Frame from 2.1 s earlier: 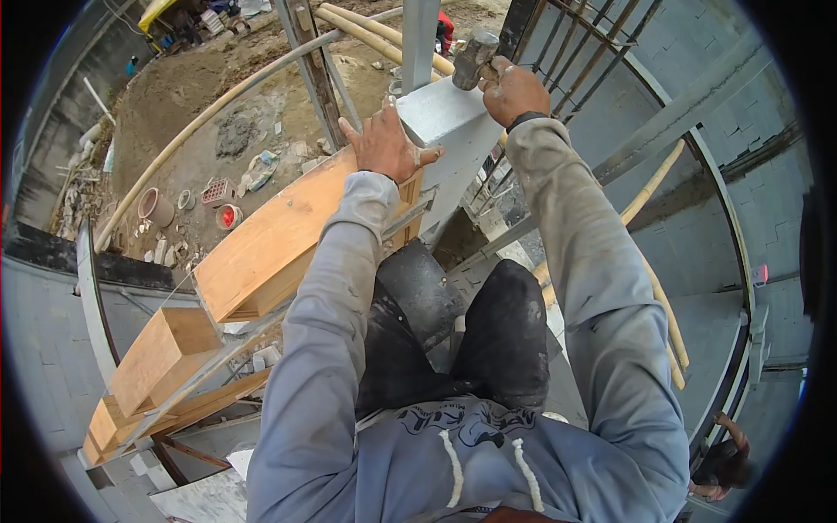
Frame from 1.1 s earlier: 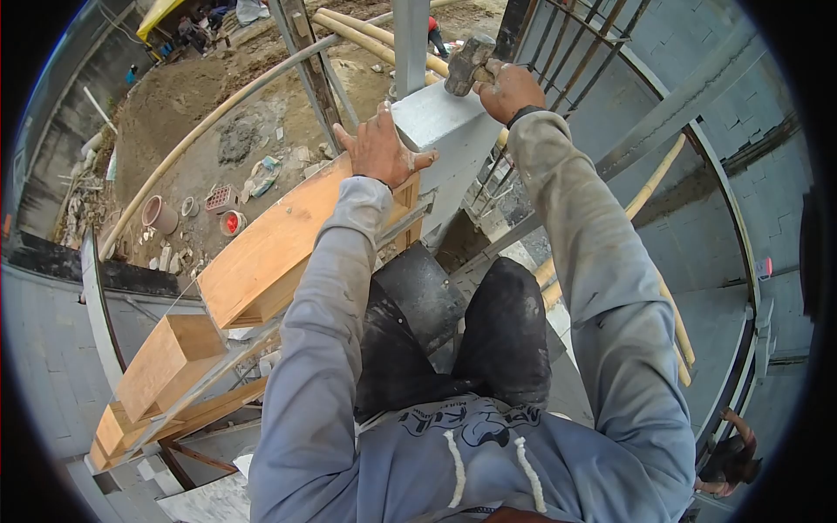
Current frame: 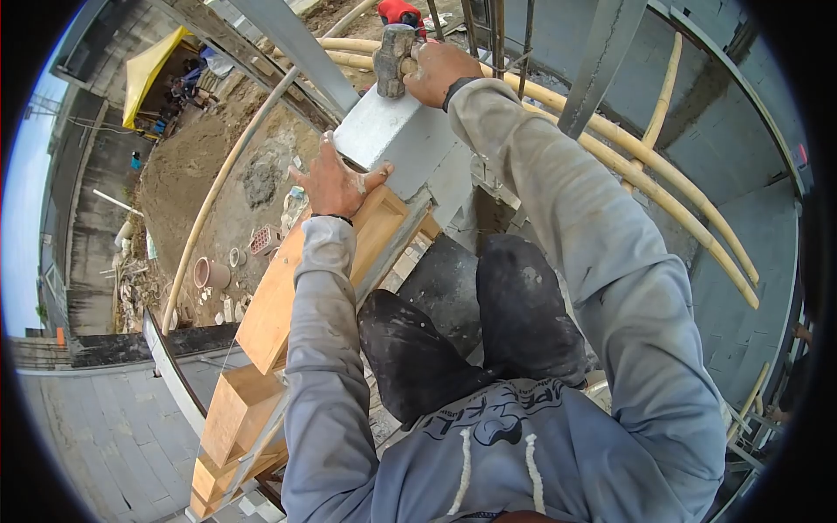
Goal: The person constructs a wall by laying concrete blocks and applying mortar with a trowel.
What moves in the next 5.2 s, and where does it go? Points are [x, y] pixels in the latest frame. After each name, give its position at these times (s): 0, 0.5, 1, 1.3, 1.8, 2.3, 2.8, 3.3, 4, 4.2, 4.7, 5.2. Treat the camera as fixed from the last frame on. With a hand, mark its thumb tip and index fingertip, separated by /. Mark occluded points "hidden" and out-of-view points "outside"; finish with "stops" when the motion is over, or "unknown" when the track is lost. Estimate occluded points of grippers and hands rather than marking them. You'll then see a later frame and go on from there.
short-handled sledge hammer: [396, 61] [393, 61] [395, 56] [396, 56] [383, 67] [374, 75] [370, 80] [438, 110] hidden hidden hidden hidden
left hand: [392, 172]/[326, 137] [392, 172]/[327, 139] [392, 172]/[325, 139] [393, 173]/[324, 140] [391, 174]/[323, 140] [390, 175]/[323, 141] [390, 173]/[324, 140] [390, 172]/[326, 142] [336, 166]/[291, 149] [274, 182]/[254, 173] [310, 156]/[308, 152] [347, 126]/[348, 126]
right hand: [412, 77]/[422, 65] [409, 76]/[419, 63] [410, 70]/[427, 59] [414, 69]/[425, 59] [403, 86]/[414, 70] [392, 94]/[403, 78] [392, 95]/[399, 79] [449, 143]/[463, 129] [547, 351]/[551, 344] [551, 349]/[555, 344] [434, 113]/[431, 100] [352, 80]/[350, 82]

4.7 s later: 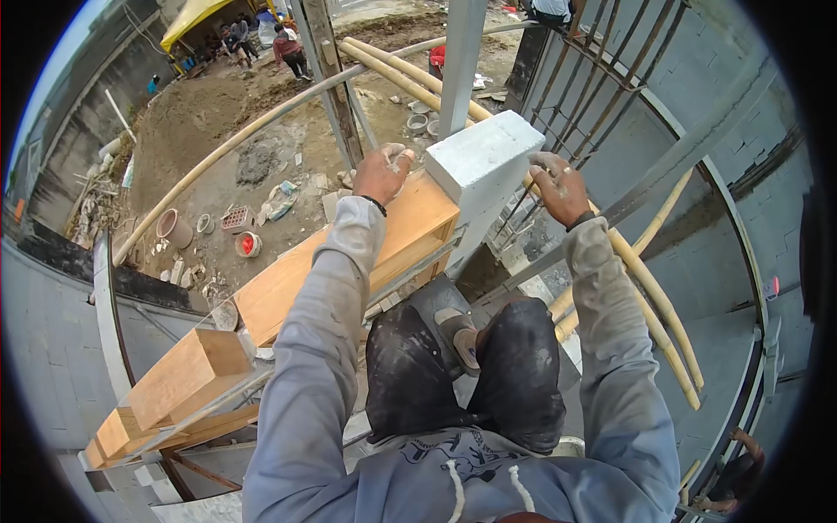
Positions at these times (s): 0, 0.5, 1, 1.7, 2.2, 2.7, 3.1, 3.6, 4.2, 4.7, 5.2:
left hand: [410, 153]/[400, 149] [433, 145]/[428, 144] [430, 149]/[433, 150] [424, 153]/[440, 150] [425, 153]/[435, 150] [444, 141]/[441, 141] [443, 142]/[439, 141] [441, 146]/[436, 143] [431, 140]/[433, 137] [423, 107]/[429, 113] [439, 93]/[442, 99]
right hand: [538, 170]/[534, 159] [457, 109]/[450, 109] [459, 115]/[452, 115] [460, 120]/[455, 116] [460, 122]/[456, 116] [474, 126]/[471, 119] [467, 119]/[462, 110] [474, 115]/[473, 110] [416, 108]/[425, 100] [477, 102]/[476, 107] [445, 100]/[442, 100]

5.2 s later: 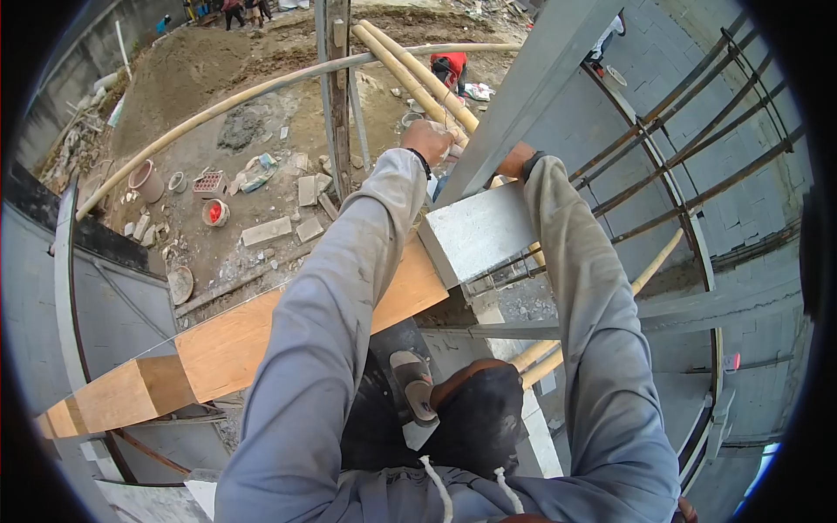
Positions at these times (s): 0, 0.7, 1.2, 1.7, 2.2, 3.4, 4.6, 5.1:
thin white string line: [170, 339] [176, 326] stops
left hand: [459, 133]/[460, 140] [456, 139]/[456, 142] [435, 143]/[434, 149] [428, 183]/[425, 175] [457, 212]/[457, 204] [471, 195]/[442, 174] [478, 199]/[440, 174] [475, 196]/[449, 183]
right hand: [466, 150]/[460, 144] [486, 163]/[493, 172] [468, 159]/[466, 153] [522, 151]/[523, 146] [493, 222]/[493, 214] [462, 144]/[457, 136] [467, 137]/[460, 141] [468, 136]/[459, 141]

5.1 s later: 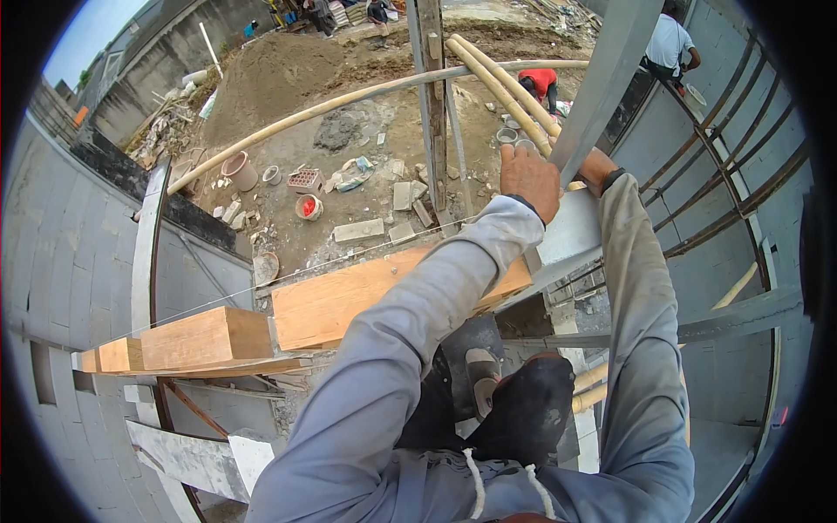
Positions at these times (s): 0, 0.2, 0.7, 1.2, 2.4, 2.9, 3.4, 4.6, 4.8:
left hand: [559, 193]/[538, 181] [559, 191]/[540, 183] [562, 194]/[535, 187] [529, 185]/[512, 183] [402, 332]/[401, 319] [370, 346]/[373, 336] [383, 360]/[388, 350] [428, 366]/[424, 360] [442, 375]/[437, 370]
right hand: [555, 143]/[548, 148] [556, 146]/[549, 150] [562, 142]/[557, 150] [605, 191]/[605, 185] [571, 207]/[572, 192] [583, 263]/[595, 241] [582, 348]/[596, 334] [577, 221]/[614, 202] [573, 231]/[613, 205]

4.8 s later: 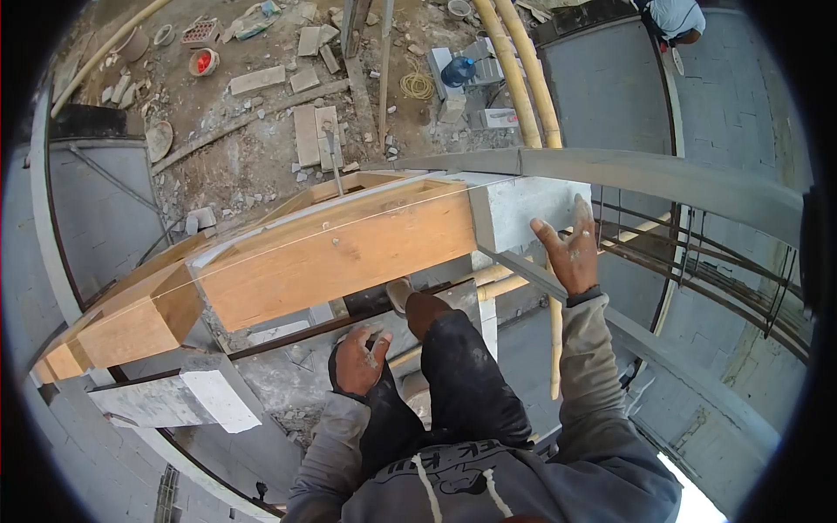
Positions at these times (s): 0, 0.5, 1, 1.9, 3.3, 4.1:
left hand: [388, 337]/[381, 328] [396, 350]/[391, 348] [413, 344]/[407, 341] [330, 421]/[321, 417] [234, 514]/[229, 499] [225, 512]/[231, 505]
right hand: [535, 225]/[580, 202] [519, 231]/[561, 199] [516, 224]/[557, 201] [515, 221]/[560, 193] [459, 405]/[470, 399] [393, 483]/[416, 459]

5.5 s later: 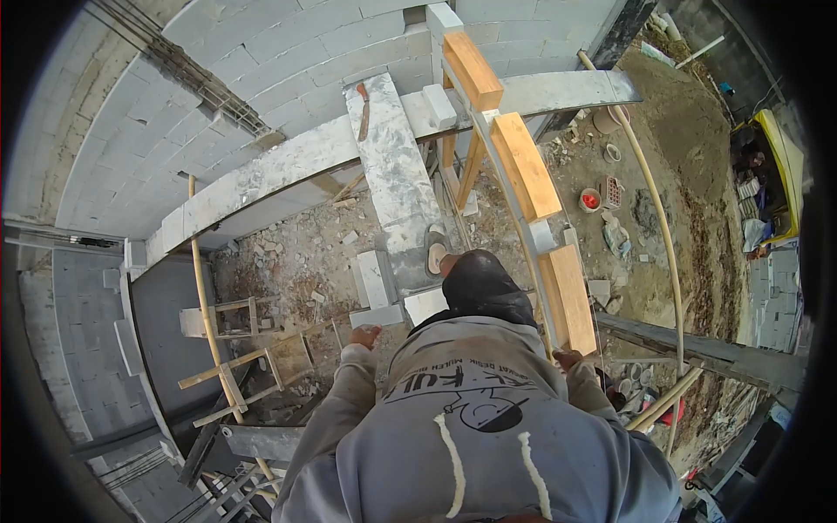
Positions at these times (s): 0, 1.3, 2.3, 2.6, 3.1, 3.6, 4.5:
left hand: [382, 326]/[368, 334] [357, 90]/[355, 96] outside outside stops
right hand: [552, 352]/[555, 361] [471, 123]/[475, 137] [464, 17]/[464, 22] [463, 10]/[463, 15] [454, 10]/[456, 15] [453, 21]/[455, 25] [455, 7]/[453, 7]

